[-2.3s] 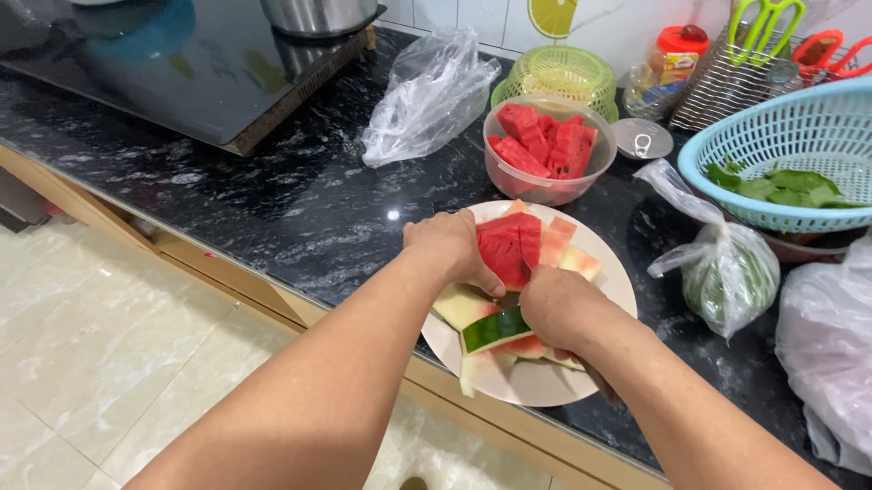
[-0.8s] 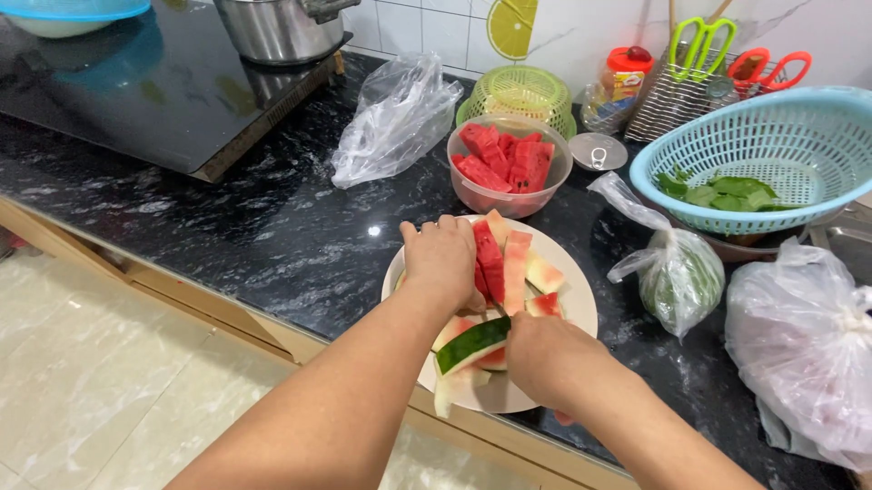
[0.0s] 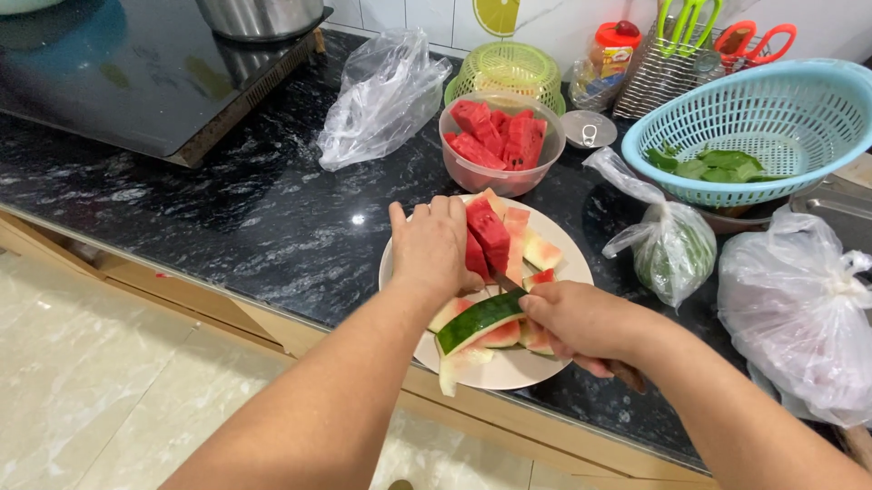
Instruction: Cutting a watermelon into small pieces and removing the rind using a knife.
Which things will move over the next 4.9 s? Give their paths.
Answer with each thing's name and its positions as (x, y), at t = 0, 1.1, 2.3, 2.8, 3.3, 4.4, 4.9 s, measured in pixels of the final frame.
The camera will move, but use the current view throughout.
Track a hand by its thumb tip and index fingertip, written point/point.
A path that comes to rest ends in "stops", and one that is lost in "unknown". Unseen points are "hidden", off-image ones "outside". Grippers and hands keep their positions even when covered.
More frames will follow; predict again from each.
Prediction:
knife with wooden handle: (525, 295) (514, 293) (542, 289) (524, 304) (528, 300) (532, 246) (541, 230)
large watermelon wedge: (470, 250) (471, 249) (445, 231) (439, 233) (432, 242) (444, 251) (447, 226)
watermelon slice: (489, 233) (489, 233) (491, 201) (490, 211) (482, 264) (495, 266) (498, 242)
left hand: (475, 289)/(451, 206) (480, 282)/(461, 206) (477, 215)/(447, 197) (475, 206)/(444, 199) (453, 211)/(457, 218) (463, 218)/(458, 225) (463, 193)/(472, 207)
right hand: (523, 301)/(531, 328) (511, 295)/(519, 321) (541, 298)/(545, 319) (522, 309)/(527, 335) (523, 302)/(520, 331) (505, 258)/(509, 265) (497, 241)/(511, 237)

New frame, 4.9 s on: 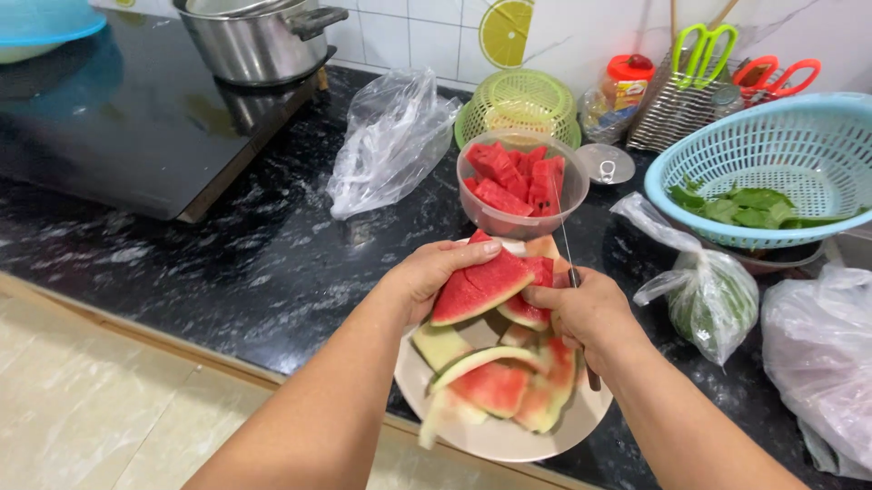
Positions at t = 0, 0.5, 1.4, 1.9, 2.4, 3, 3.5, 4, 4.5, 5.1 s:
knife with wooden handle: (574, 279) (645, 296) (677, 217) (591, 261) (604, 253) (595, 246) (576, 237) (577, 231) (583, 250) (610, 268)
large watermelon wedge: (477, 283) (465, 289) (472, 307) stops
watermelon slice: (529, 294) (569, 292) (517, 204) (522, 214) (526, 213) (527, 225) (520, 240) (529, 243) (527, 255) (500, 254)
long watermelon rind strip: hidden hidden hidden hidden hidden (598, 229) (585, 239) (590, 246) (588, 259) (633, 216)
left hand: (490, 245)/(498, 254) (505, 270)/(472, 232) (484, 171)/(501, 177) (502, 177)/(522, 185) (511, 178)/(523, 189) (524, 171)/(544, 185) (532, 188)/(569, 183) (538, 186)/(564, 192) (539, 198)/(568, 192) (533, 199)/(552, 220)
right hand: (527, 291)/(541, 286) (590, 298)/(609, 294) (654, 229)/(630, 205) (600, 278)/(601, 196) (613, 273)/(596, 205) (618, 288)/(597, 200) (615, 286)/(593, 217) (607, 285)/(587, 213) (604, 284)/(580, 206) (620, 240)/(607, 262)

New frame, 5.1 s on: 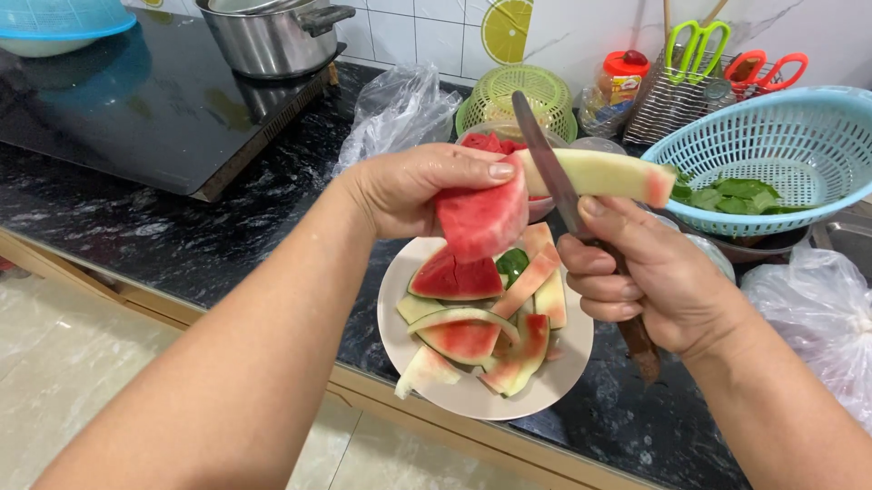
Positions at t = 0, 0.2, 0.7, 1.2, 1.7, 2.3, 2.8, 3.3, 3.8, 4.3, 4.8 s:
knife with wooden handle: (583, 231) (602, 229) (617, 291) (554, 172) (556, 199) (537, 289) (546, 291) (579, 315) (579, 353) (581, 369) (512, 286)
large watermelon wedge: (456, 276) (456, 276) (456, 276) (456, 276) (456, 276) (456, 276) (456, 276) (456, 276) (474, 268) (471, 268) (475, 274)
watermelon slice: (482, 214) (469, 216) (460, 161) (511, 169) (521, 203) (518, 80) (530, 140) (519, 138) stops
long watermelon rind strip: (597, 174) (605, 167) (526, 281) stops
left hand: (511, 161)/(532, 187) (496, 170)/(512, 186) (446, 126)/(462, 133) (531, 175)/(524, 139) (534, 224)/(530, 175) (529, 75)/(522, 37) (529, 138)/(517, 129) (460, 167)/(447, 171) (472, 286)/(433, 265) (458, 293)/(422, 269) (480, 315)/(444, 253)
right hand: (592, 205)/(581, 226) (605, 198)/(593, 207) (628, 302)/(601, 269) (568, 193)/(557, 145) (564, 196)/(544, 169) (541, 291)/(540, 271) (547, 292)/(538, 270) (567, 282)/(550, 264) (571, 312)/(541, 319) (573, 331)/(541, 331) (515, 301)/(530, 310)

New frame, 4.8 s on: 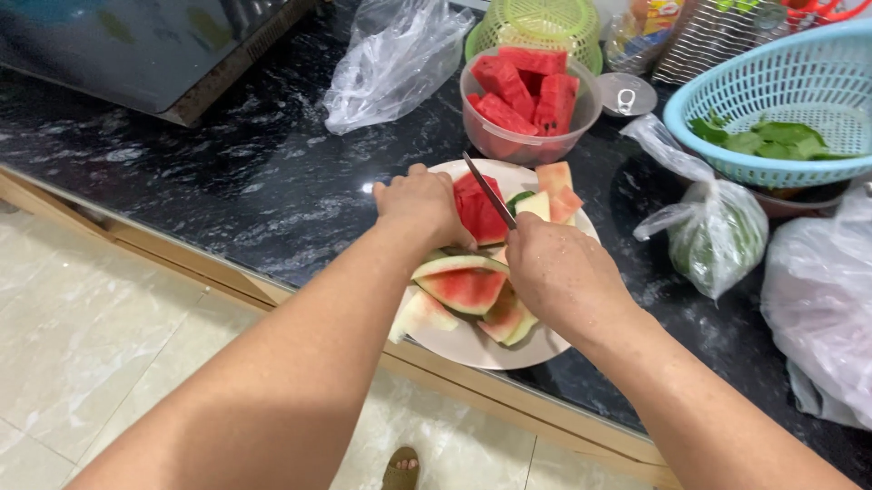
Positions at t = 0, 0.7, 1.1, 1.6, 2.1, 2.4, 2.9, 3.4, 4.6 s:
knife with wooden handle: (511, 225) (494, 226) (504, 240) (493, 235) (506, 247) (527, 267) (550, 270) (535, 285) (508, 252)
left hand: (474, 257)/(440, 191) (473, 253)/(439, 190) (475, 250)/(442, 188) (472, 255)/(443, 190) (476, 254)/(440, 186) (474, 255)/(444, 181) (466, 252)/(462, 186) (469, 253)/(458, 183) (474, 240)/(454, 175)
right hand: (513, 240)/(528, 252) (494, 233)/(505, 252) (503, 258)/(513, 263) (503, 259)/(509, 261) (529, 279)/(526, 278) (556, 295)/(556, 310) (543, 269)/(551, 298) (536, 297)/(550, 318) (514, 271)/(521, 282)

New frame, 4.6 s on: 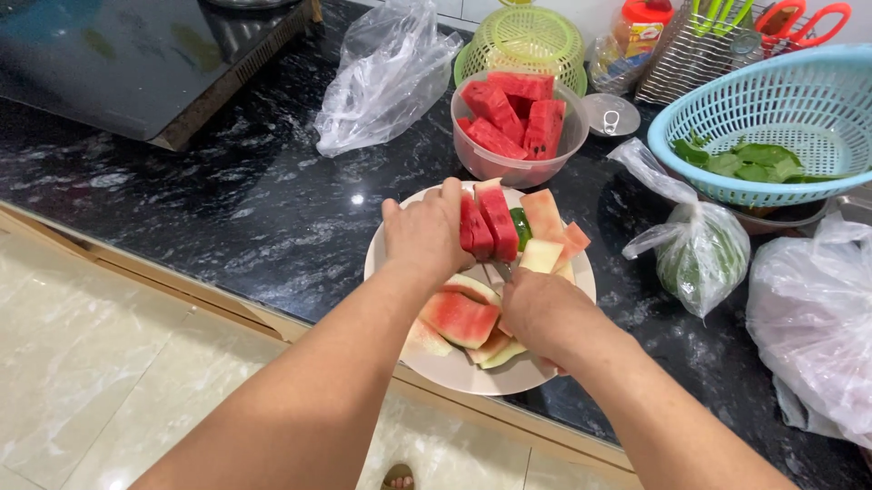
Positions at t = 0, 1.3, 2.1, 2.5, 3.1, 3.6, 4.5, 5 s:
knife with wooden handle: (507, 279) hidden (596, 218) (588, 200) (560, 175) (550, 164) (544, 190) (552, 195)
large watermelon wedge: (473, 227) hidden (449, 251) stops
watermelon slice: (497, 219) (507, 248) (517, 158) (530, 158) (515, 149) (501, 151) (491, 166) (492, 168)
left hand: (472, 265)/(452, 201) (508, 201)/(515, 188) (492, 119)/(503, 128) (505, 119)/(517, 135) (506, 101)/(525, 112) (504, 100)/(524, 111) (500, 112)/(525, 128) (509, 116)/(539, 129)
right hand: (514, 298)/(521, 308) (541, 336)/(540, 334) (606, 208)/(599, 141) (589, 197)/(582, 131) (564, 190)/(565, 118) (549, 193)/(554, 122) (549, 208)/(543, 134) (554, 199)/(545, 133)

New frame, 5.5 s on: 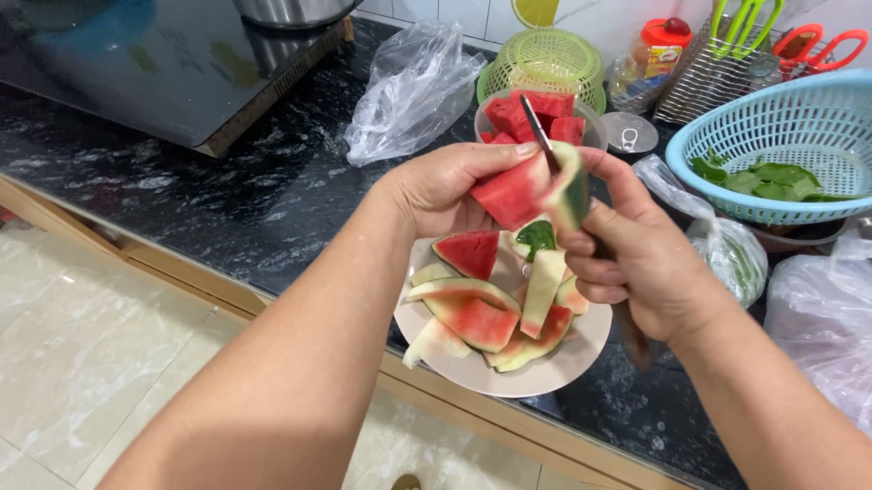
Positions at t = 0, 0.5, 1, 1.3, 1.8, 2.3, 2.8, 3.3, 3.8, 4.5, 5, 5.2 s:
knife with wooden handle: (579, 218) (579, 303) (601, 248) (564, 190) (576, 195) (583, 206) (589, 210) (596, 235) (591, 290) (612, 332) (610, 314) (601, 321)
watermelon slice: (514, 191) (468, 164) (476, 156) (521, 161) (533, 158) (530, 154) (523, 154) (511, 164) (490, 125) (572, 141) stops
curved watermelon rind strip: (568, 188) (515, 248) (530, 241) stops
left hand: (528, 143)/(554, 159) (466, 134)/(476, 142) (469, 132)/(475, 123) (518, 145)/(518, 119) (539, 158)/(530, 120) (534, 146)/(529, 110) (508, 126)/(518, 104) (481, 130)/(511, 127) (485, 111)/(495, 103) (573, 117)/(569, 90) (516, 81)/(513, 81) (454, 173)/(444, 164)
right hand: (583, 202)/(569, 158) (551, 271)/(549, 250) (606, 263)/(593, 243) (560, 193)/(565, 156) (565, 177)/(558, 156) (571, 167)/(559, 153) (570, 167)/(544, 136) (595, 181)/(567, 211) (585, 240)/(546, 251) (610, 285)/(567, 294) (593, 292)/(571, 283) (587, 282)/(557, 279)

